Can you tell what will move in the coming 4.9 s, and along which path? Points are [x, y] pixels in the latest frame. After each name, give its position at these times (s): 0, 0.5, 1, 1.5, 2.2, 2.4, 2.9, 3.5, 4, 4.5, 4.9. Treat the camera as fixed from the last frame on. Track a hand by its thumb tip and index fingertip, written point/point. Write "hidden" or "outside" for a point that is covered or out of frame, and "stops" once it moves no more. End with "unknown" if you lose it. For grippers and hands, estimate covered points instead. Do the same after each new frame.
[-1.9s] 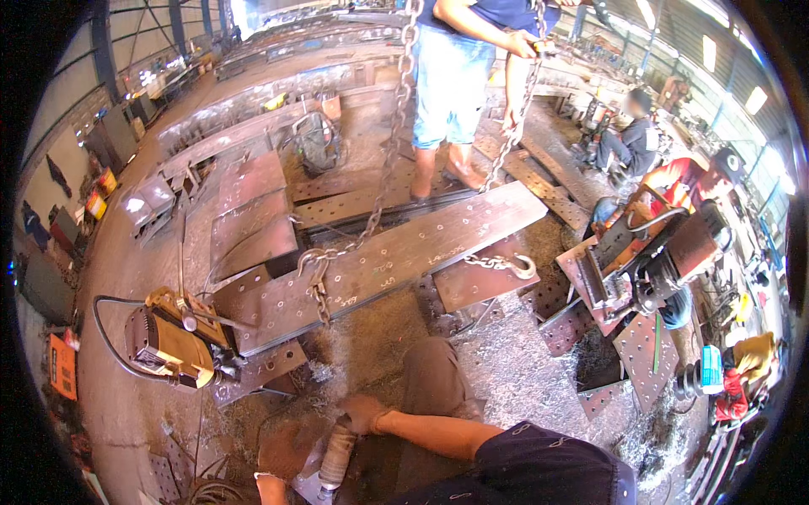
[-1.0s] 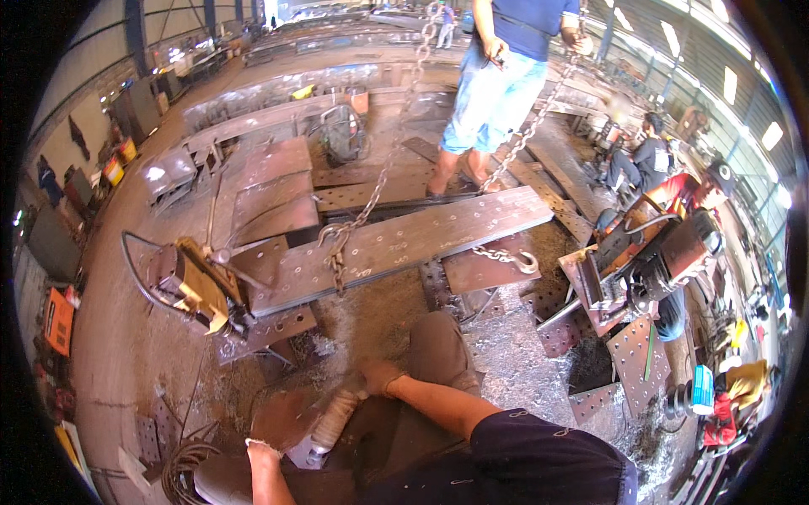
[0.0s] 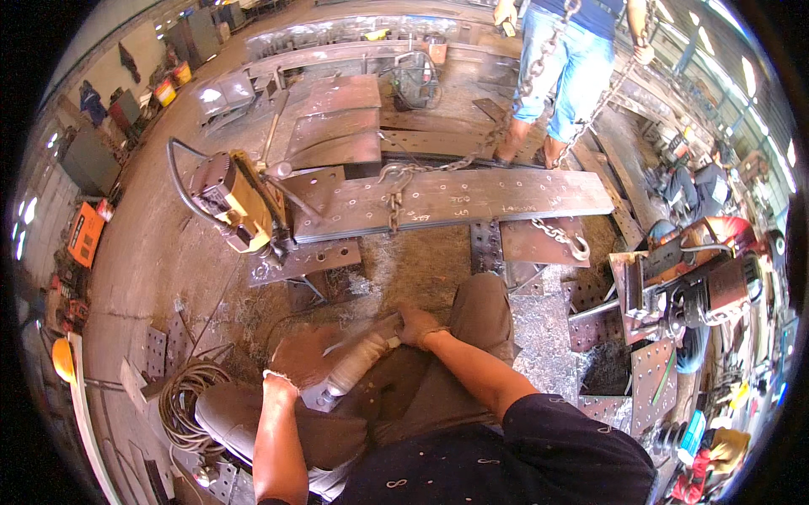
steel lifting chain with hook: [562, 237] [562, 237] [562, 237] [555, 237] [539, 243] [530, 245] [533, 246] [528, 244] [534, 245] [552, 233] [557, 233]
left hand: [342, 350]/[332, 336] [344, 350]/[338, 333] [332, 354]/[321, 342] [303, 344]/[294, 341] [442, 279]/[428, 264] [572, 222]/[569, 237] [395, 269]/[394, 254] [144, 387]/[153, 357] [228, 294]/[243, 278] [250, 274]/[259, 261] [282, 258]/[287, 250]
right hand: [396, 328]/[398, 308] [396, 329]/[402, 307] [392, 314]/[398, 299] [561, 260]/[572, 242] [529, 266]/[536, 269] [521, 263]/[525, 270] [521, 271]/[530, 268] [509, 276]/[524, 263] [528, 266]/[529, 264] [554, 255]/[556, 252] [559, 251]/[559, 251]

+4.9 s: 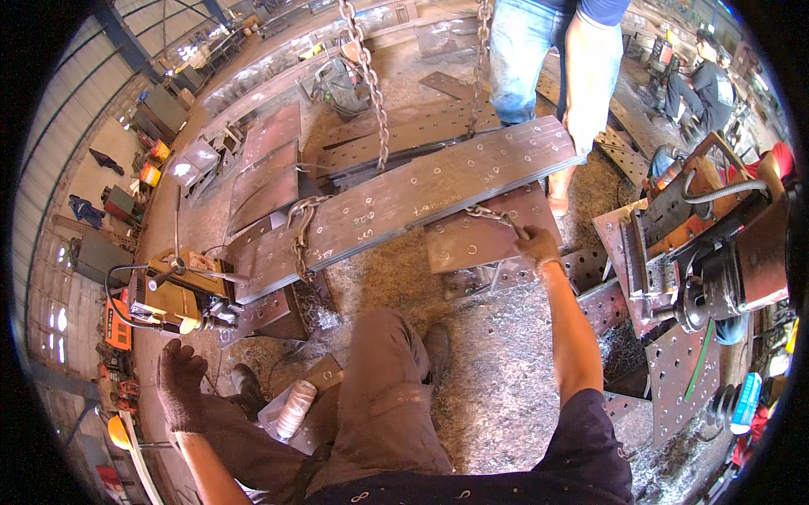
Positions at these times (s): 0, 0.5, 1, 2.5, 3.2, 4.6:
steel lifting chain with hook: [502, 218] [504, 210] [585, 177] [419, 98] stops
steel lifting chain with hook: [302, 217] [302, 217] [302, 217] [302, 217] [302, 217] [285, 216]
left hand: [167, 352]/[178, 341] [183, 349]/[193, 338] [190, 344]/[200, 335] [323, 420]/[329, 411] [312, 408]/[311, 402] [330, 410]/[303, 391]
right hand: [516, 239]/[520, 236] [525, 227]/[530, 215] [583, 180]/[590, 189] [352, 300]/[353, 287] [326, 229]/[342, 223] [307, 208]/[308, 195]

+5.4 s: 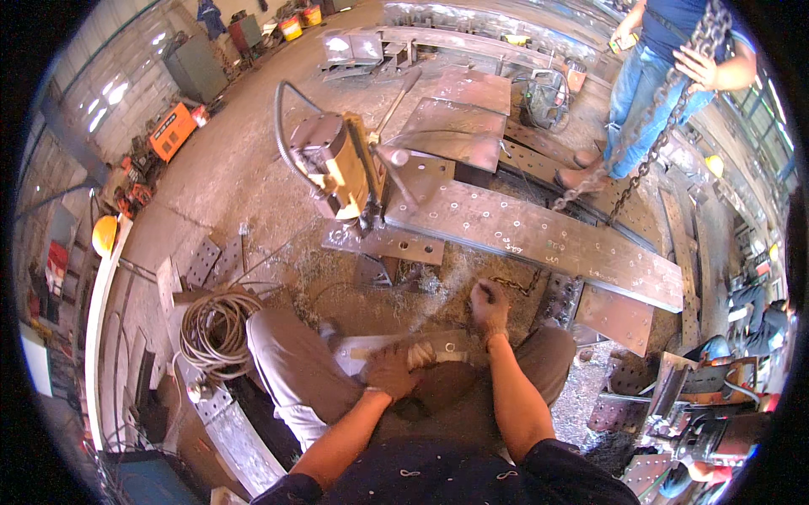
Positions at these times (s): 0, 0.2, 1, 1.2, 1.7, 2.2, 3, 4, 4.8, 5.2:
plastic bottle with blue cap: [416, 356] [420, 351] [426, 308] [431, 298] [388, 322] [399, 351] [385, 359] stops
steel lifting chain with hook: [508, 283] [510, 318] stops
yellow magnetic drill press: [339, 164] [339, 164] [339, 164] [339, 164] [339, 164] [339, 164] [365, 175] [344, 155] [325, 171] [347, 159]
left hand: [422, 372]/[407, 342] [414, 368]/[402, 343] [411, 333]/[385, 318] [422, 328]/[410, 310] [408, 339]/[391, 304] [414, 371]/[394, 334] [353, 296]/[350, 287] [443, 97]/[435, 91] [276, 166]/[268, 161] [337, 154]/[312, 149]
right hand: [476, 290]/[476, 284] [453, 330]/[457, 317] [436, 336]/[451, 321] [430, 335]/[438, 318] [446, 335]/[453, 323] [470, 318]/[478, 309] [416, 133]/[415, 117] [410, 129]/[409, 116] [411, 151]/[415, 150] [418, 129]/[418, 123]

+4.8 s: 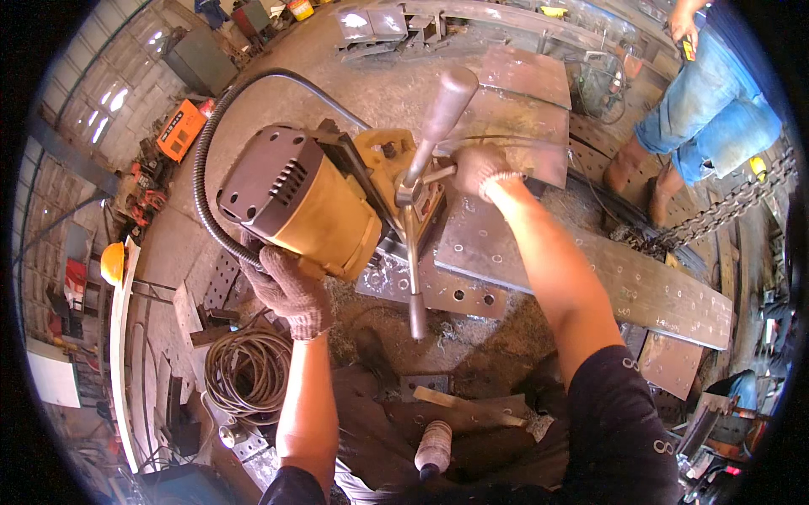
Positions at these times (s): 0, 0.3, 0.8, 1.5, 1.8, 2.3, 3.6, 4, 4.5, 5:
yellow magnetic drill press: [341, 202] [368, 185] [345, 172] [334, 184] [332, 194] [332, 204] [535, 147] [523, 135] stops
left hand: [267, 248]/[257, 229] [358, 231]/[317, 215] [258, 204]/[265, 196] [222, 206]/[236, 193] [231, 218]/[239, 203] [252, 225]/[253, 217] [437, 81]/[434, 95] [410, 79]/[409, 89] [544, 228]/[533, 227] [539, 227]/[527, 223]
right hand: [456, 172]/[459, 169] [460, 137]/[459, 127] [457, 125]/[452, 124] [444, 137]/[451, 131] [456, 166]/[464, 157] [456, 215]/[464, 207] [631, 242]/[631, 214] [577, 258]/[586, 231] [590, 249]/[595, 225] [591, 248]/[596, 223]

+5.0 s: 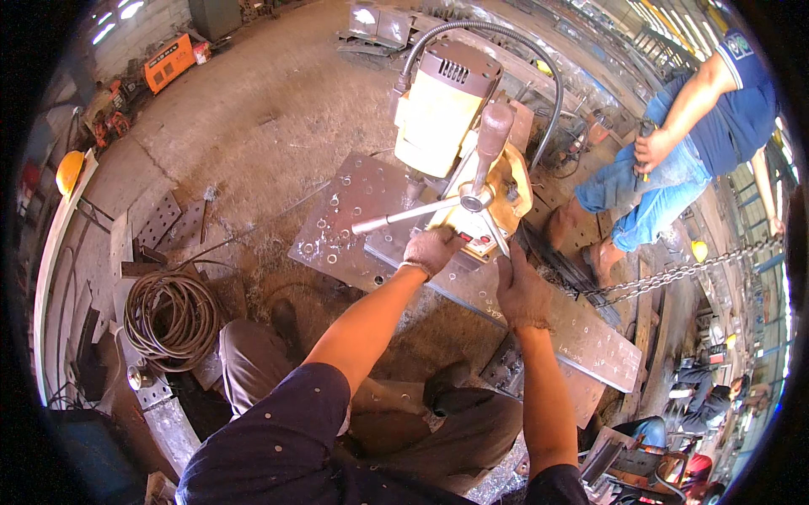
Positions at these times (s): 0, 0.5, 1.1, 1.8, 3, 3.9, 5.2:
left hand: [462, 240]/[452, 236] [395, 131]/[392, 132] [347, 152]/[354, 170] [426, 311]/[422, 321] [483, 240]/[467, 241] stops
right hand: [503, 262]/[512, 243] [513, 260]/[524, 242] [471, 269]/[479, 253] [521, 261]/[528, 249] [519, 255]/[529, 253] [522, 253]/[529, 246] [522, 255]/[536, 254]

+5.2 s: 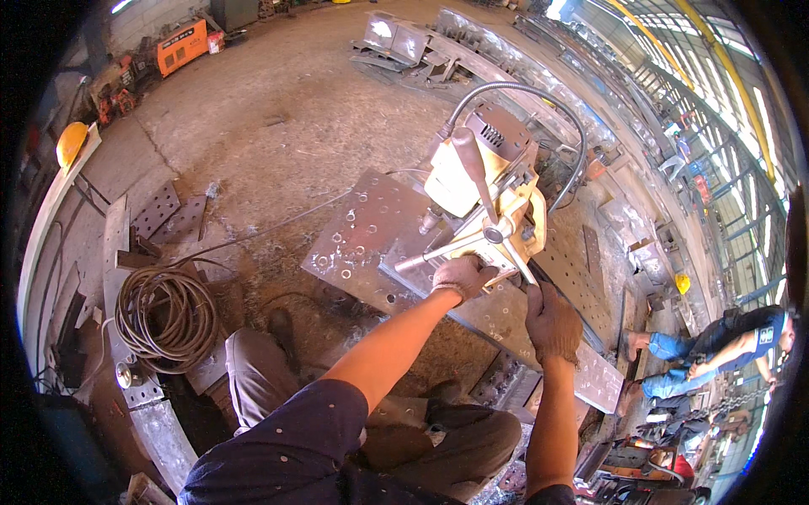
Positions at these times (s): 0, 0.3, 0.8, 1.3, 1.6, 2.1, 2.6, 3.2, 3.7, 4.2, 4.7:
plastic bottle with blue cap: [352, 434] [352, 434] [352, 434] [352, 434] [352, 434] [358, 397] [376, 307] [390, 294] [372, 271] [372, 285] [372, 285]
left hand: [495, 270]/[476, 272] [426, 213]/[426, 227] [487, 104]/[475, 115] [569, 336]/[571, 331] [597, 265]/[595, 252] [463, 126]/[450, 122] [452, 108]/[432, 109] [460, 97]/[439, 102] [458, 97]/[436, 100] [454, 97]/[435, 104] [450, 95]/[430, 100]
right hand: [532, 291]/[542, 290] [536, 283]/[546, 293] [530, 284]/[539, 290] [391, 365]/[407, 342] [364, 439]/[370, 401] [335, 413]/[347, 389] [372, 297]/[365, 296] [381, 279]/[375, 287] [348, 284]/[372, 264] [414, 367]/[417, 365] [421, 403]/[421, 397]

